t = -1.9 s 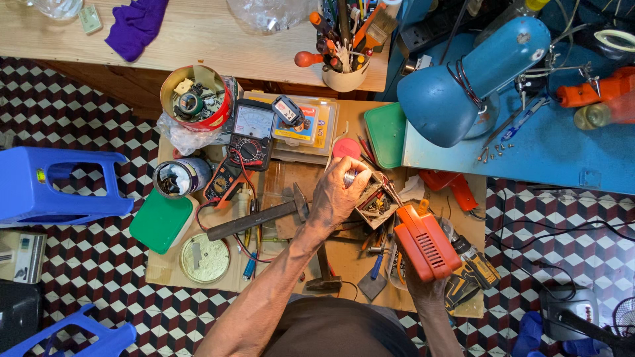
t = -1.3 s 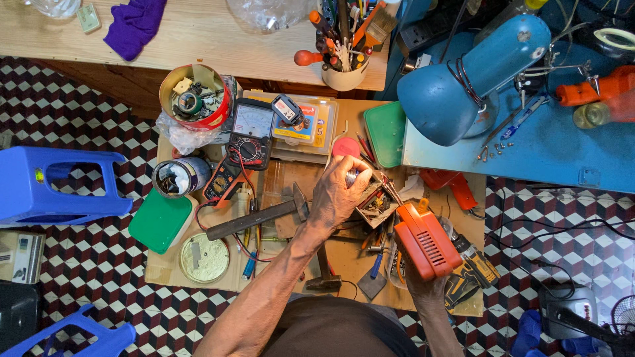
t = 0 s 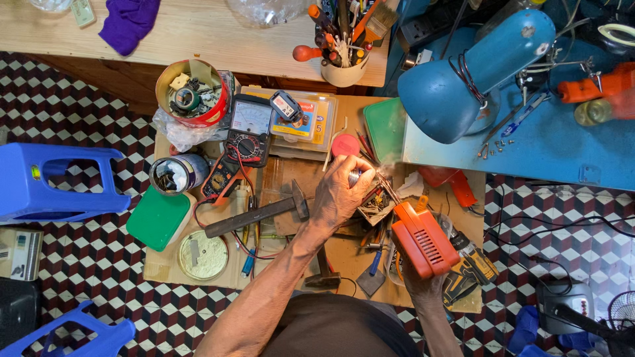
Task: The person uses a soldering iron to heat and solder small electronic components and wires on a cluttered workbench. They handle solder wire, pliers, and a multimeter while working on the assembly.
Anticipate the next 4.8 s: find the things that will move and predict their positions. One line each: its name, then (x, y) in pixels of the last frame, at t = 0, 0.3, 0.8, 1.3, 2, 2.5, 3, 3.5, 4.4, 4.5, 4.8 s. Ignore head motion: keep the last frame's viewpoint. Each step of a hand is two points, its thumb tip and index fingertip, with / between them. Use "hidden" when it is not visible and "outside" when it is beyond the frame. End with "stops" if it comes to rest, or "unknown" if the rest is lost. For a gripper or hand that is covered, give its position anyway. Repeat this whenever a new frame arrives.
orange soldering gun: (424, 241) (428, 243) (455, 233) (456, 231) (468, 220) (475, 214) (470, 227) (457, 255) (450, 260) (449, 261) (427, 268)
small spool of solder wire: (354, 178) (350, 175) (366, 188) (356, 190) (362, 207) (357, 209) (352, 213) (355, 213) (343, 205) (331, 204) (313, 199)
left hand: (372, 172)/(367, 170) (366, 170)/(359, 169) (367, 172)/(368, 172) (362, 175)/(362, 174) (364, 188)/(366, 192) (357, 191)/(361, 193) (355, 197)/(355, 196) (360, 200)/(358, 196) (352, 206)/(347, 195) (341, 204)/(336, 196) (319, 193)/(315, 187)
right hand: (404, 245)/(410, 234) (398, 241)/(406, 229) (418, 239)/(422, 227) (444, 227)/(423, 219) (463, 210)/(440, 204) (463, 203)/(443, 199) (432, 230)/(441, 216) (426, 254)/(433, 235) (426, 248)/(438, 226) (423, 249)/(438, 226) (403, 257)/(421, 234)

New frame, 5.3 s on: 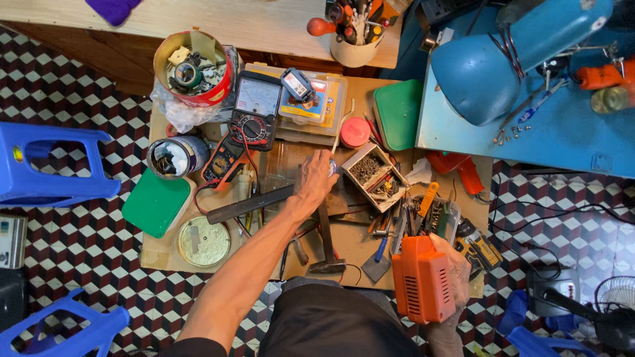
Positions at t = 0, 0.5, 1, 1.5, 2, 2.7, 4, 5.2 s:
orange soldering gun: (423, 280) (403, 283) (357, 225) (330, 214) (286, 218) (249, 221) (274, 245) (277, 258)
small spool of solder wire: (330, 168) (337, 186) stops
left hand: (336, 178)/(331, 157) (352, 207)/(340, 184) (349, 250)/(354, 227) (334, 233)/(342, 214) (314, 230)/(318, 215) (290, 237)/(288, 228) (313, 260)/(310, 244) (308, 266)/(302, 248)
right hand: (415, 264)/(433, 243) (405, 263)/(427, 248) (372, 250)/(402, 224) (328, 267)/(370, 240) (320, 303)/(341, 259) (435, 306)/(431, 303) (397, 191)/(398, 191) (389, 183)/(393, 191)

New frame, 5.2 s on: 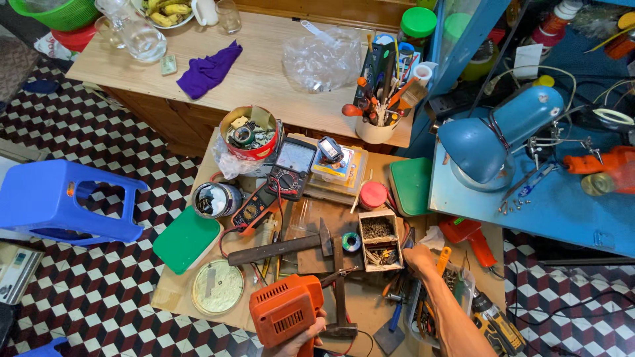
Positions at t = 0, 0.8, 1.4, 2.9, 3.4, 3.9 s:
orange soldering gun: (288, 310) (327, 320) (332, 338) (323, 283) (321, 273) (324, 283)
large blue-handled pliers: (409, 241) (471, 273) outside (448, 329) (438, 299) (422, 305)
left hand: (318, 322)/(313, 303) (346, 346)/(340, 302) outside/(344, 324) (347, 311)/(350, 294) (349, 298)/(347, 280) (350, 309)/(348, 294)
right hand: (402, 249)/(406, 259) (481, 294)/(483, 289) outside/(493, 339) (429, 330)/(421, 352) (425, 303)/(435, 316) (434, 286)/(437, 290)

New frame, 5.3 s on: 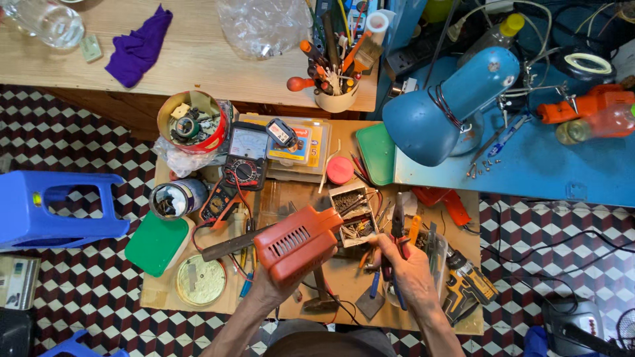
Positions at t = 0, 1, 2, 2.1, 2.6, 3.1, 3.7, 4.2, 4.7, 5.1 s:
orange soldering gun: (296, 244) (318, 244) (330, 258) (332, 259) (329, 260) (332, 260) (335, 264) (333, 266) (331, 266) (326, 265)
red-handled pliers: (399, 233) (393, 206) (406, 216) (406, 217) (409, 219) (412, 221) (414, 224) (414, 225) (413, 228) (408, 227)
left hand: (325, 257)/(320, 236) (347, 254)/(348, 237) (346, 270)/(359, 253) (349, 271)/(362, 255) (363, 277)/(358, 250) (363, 282)/(363, 266) (366, 286)/(363, 265) (367, 286)/(358, 258) (362, 287)/(362, 276) (358, 287)/(356, 272)
right hand: (381, 236)/(372, 247) (377, 214)/(368, 218) (389, 223)/(387, 229) (390, 225)/(388, 232) (392, 228)/(390, 236) (396, 228)/(393, 234) (398, 230)/(398, 241) (397, 231)/(398, 245) (397, 235)/(398, 249) (394, 236)/(391, 240)

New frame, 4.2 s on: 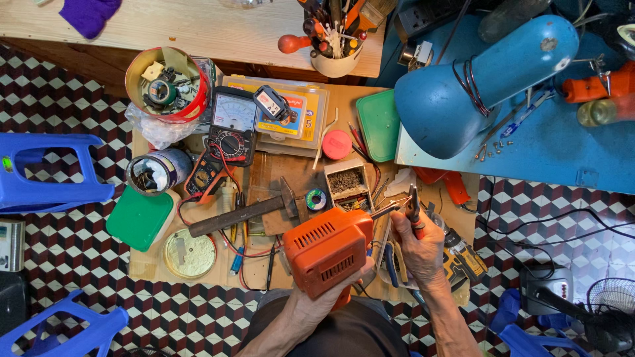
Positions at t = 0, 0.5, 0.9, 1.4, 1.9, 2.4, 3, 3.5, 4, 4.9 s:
orange soldering gun: (327, 252) (325, 251) (320, 249) (318, 268) (312, 284) (306, 290) (308, 257) (311, 261) (312, 260) (318, 267)
red-handled pliers: (414, 210) (412, 213) (407, 212) (403, 217) (401, 231) (400, 235) (401, 241) (391, 227) (390, 226) (394, 237)
left hand: (362, 274)/(353, 243) (356, 274)/(356, 261) (352, 273)/(350, 255) (348, 262)/(339, 235) (354, 269)/(333, 235) (350, 277)/(329, 239) (329, 259)/(321, 227) (335, 267)/(326, 237) (339, 261)/(331, 239) (340, 266)/(329, 241)
right hand: (396, 216)/(395, 229) (395, 220)/(394, 233) (392, 220)/(387, 223) (390, 227)/(383, 218) (388, 241)/(378, 237) (388, 244)/(376, 250) (396, 246)/(403, 254) (383, 236)/(383, 239) (385, 238)/(382, 240) (384, 245)/(381, 250)

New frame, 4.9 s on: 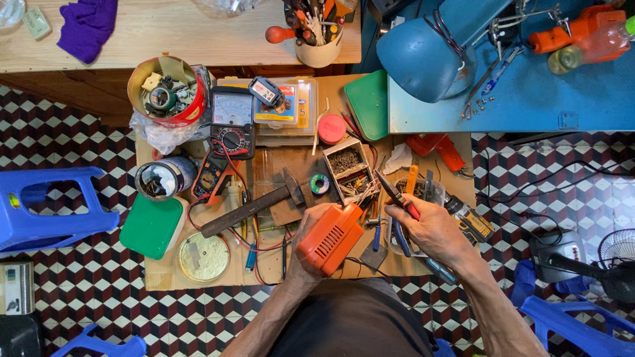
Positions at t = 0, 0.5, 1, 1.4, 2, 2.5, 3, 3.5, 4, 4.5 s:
orange soldering gun: (330, 239) (325, 233) (436, 220) (510, 245) (457, 238) (466, 228) (467, 229) (467, 230) (469, 230) (468, 239)
red-handled pliers: (398, 197) (411, 213) (412, 216) (413, 218) stops
left hand: (352, 236)/(338, 211) (346, 235)/(335, 212) (464, 265)/(404, 189) (427, 275)/(424, 234) (337, 231)/(332, 224) (343, 225)/(336, 221) stops
right hand: (390, 208)/(389, 217) (406, 218)/(416, 226) (432, 272)/(421, 248) (450, 253)/(453, 229) (424, 233)/(433, 214) (430, 230)/(439, 210) (430, 229)/(442, 210) (429, 229)/(442, 209) (427, 232)/(443, 214) (431, 229)/(443, 217)

